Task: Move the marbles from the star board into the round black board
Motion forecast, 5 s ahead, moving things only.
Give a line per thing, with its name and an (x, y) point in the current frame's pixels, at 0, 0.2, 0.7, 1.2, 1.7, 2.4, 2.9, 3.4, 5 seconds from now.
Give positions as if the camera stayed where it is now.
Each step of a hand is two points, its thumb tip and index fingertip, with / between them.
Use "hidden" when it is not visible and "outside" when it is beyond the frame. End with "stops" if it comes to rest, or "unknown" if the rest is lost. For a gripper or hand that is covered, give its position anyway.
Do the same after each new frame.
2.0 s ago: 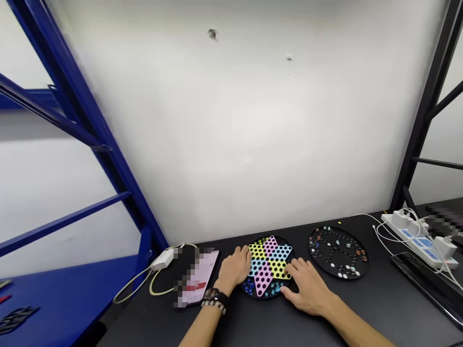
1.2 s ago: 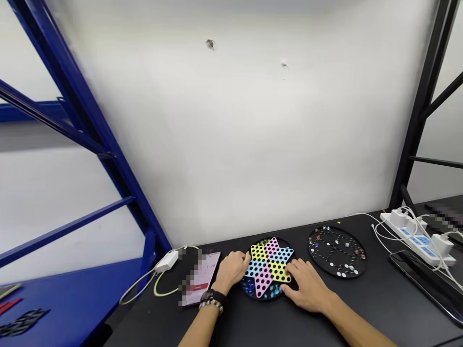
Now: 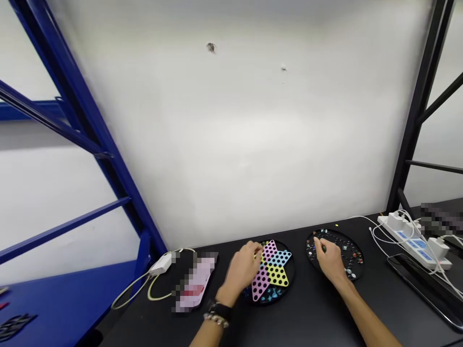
multicolored star board in round black base: (267, 270) (267, 270) (267, 270) (267, 270) (267, 270) (265, 268) (271, 275) (272, 274) (275, 277)
handful of green marbles: (260, 254) hidden hidden hidden (300, 262) (328, 257) hidden hidden hidden
left hand: (260, 250)/(263, 254) (238, 267)/(241, 269) (241, 268)/(244, 268) unknown
right hand: (313, 239)/(323, 255) (322, 251)/(325, 258) (315, 251)/(319, 253) (311, 250)/(314, 254) (297, 251)/(301, 269) (327, 252)/(326, 254) (286, 283)/(287, 267) (289, 283)/(288, 268) unknown

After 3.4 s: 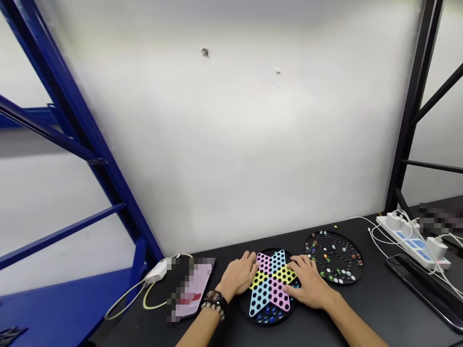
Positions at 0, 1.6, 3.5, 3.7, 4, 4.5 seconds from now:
multicolored star board in round black base: (270, 280) (273, 283) (271, 268) stops
handful of blue marbles: (269, 314) hidden hidden hidden hidden (304, 274)
left hand: (257, 263)/(255, 262) (299, 270)/(296, 254) (248, 273)/(250, 274) (248, 272)/(249, 274) (246, 263)/(245, 273) (308, 272)/(306, 270)

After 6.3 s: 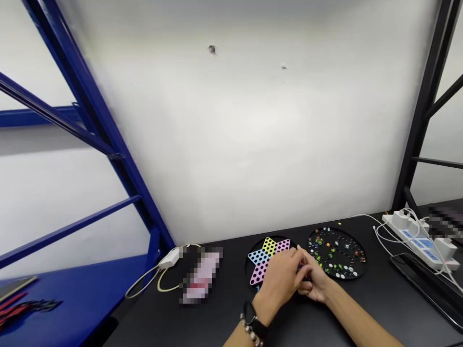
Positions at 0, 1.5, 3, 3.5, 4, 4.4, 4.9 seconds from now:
multicolored star board in round black base: (272, 261) (274, 255) (274, 256) (274, 256) (274, 256) (272, 254) (264, 250)
handful of light blue marbles: hidden (252, 256) hidden (254, 255) (307, 256) (323, 252) hidden
left hand: (303, 262)/(299, 265) (254, 255)/(252, 252) unknown
right hand: (295, 246)/(297, 268) (282, 293)/(282, 280) (281, 292)/(282, 284) (290, 249)/(283, 265) (305, 237)/(305, 253) (322, 242)/(324, 251) (280, 282)/(277, 273)

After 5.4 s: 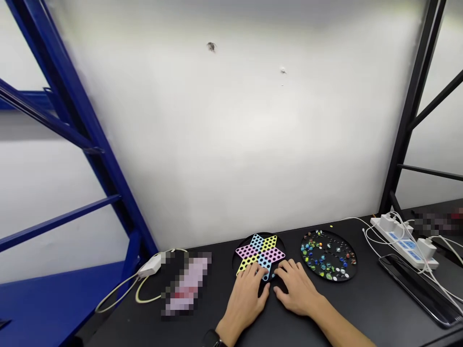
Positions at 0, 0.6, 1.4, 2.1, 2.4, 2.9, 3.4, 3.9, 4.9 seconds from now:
handful of dark blue marbles: hidden hidden (328, 252) (325, 242) (326, 245) (324, 244) (315, 260) (326, 248) (335, 245)
left hand: (265, 283)/(269, 275) (271, 289)/(276, 292) (274, 292)/(278, 295) stops
right hand: (277, 287)/(274, 277) (313, 243)/(309, 236) (322, 255)/(323, 257) (320, 240)/(318, 241) (322, 239)/(321, 247) (320, 237)/(319, 242) (307, 261)/(312, 264) (320, 243)/(326, 258) (327, 238)/(332, 246)

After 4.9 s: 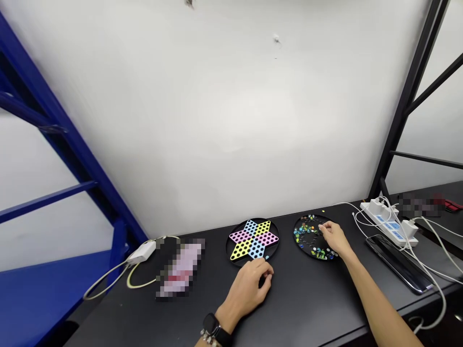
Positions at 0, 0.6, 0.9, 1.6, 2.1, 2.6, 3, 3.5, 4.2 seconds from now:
handful of dark blue marbles: (326, 229) hidden hidden hidden (305, 227) (273, 224) (268, 229) (268, 227) (273, 230)
right hand: (318, 223)/(323, 230) (328, 234)/(339, 248) (326, 249)/(335, 259) (299, 237)/(300, 243) (301, 219)/(300, 225) (270, 215)/(273, 225) (267, 225)/(267, 228) (267, 225)/(262, 227) (302, 216)/(299, 213)

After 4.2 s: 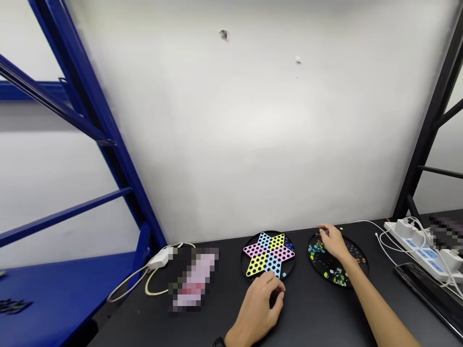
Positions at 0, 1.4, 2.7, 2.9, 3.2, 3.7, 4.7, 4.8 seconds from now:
left hand: (279, 293)/(284, 294) (278, 289)/(282, 282) stops
right hand: (320, 231)/(316, 228) (319, 246)/(324, 252) (318, 237)/(319, 240) (315, 246)/(316, 245) (315, 247)/(315, 245) (323, 229)/(323, 237) (319, 253)/(323, 258) (316, 258)/(318, 259)

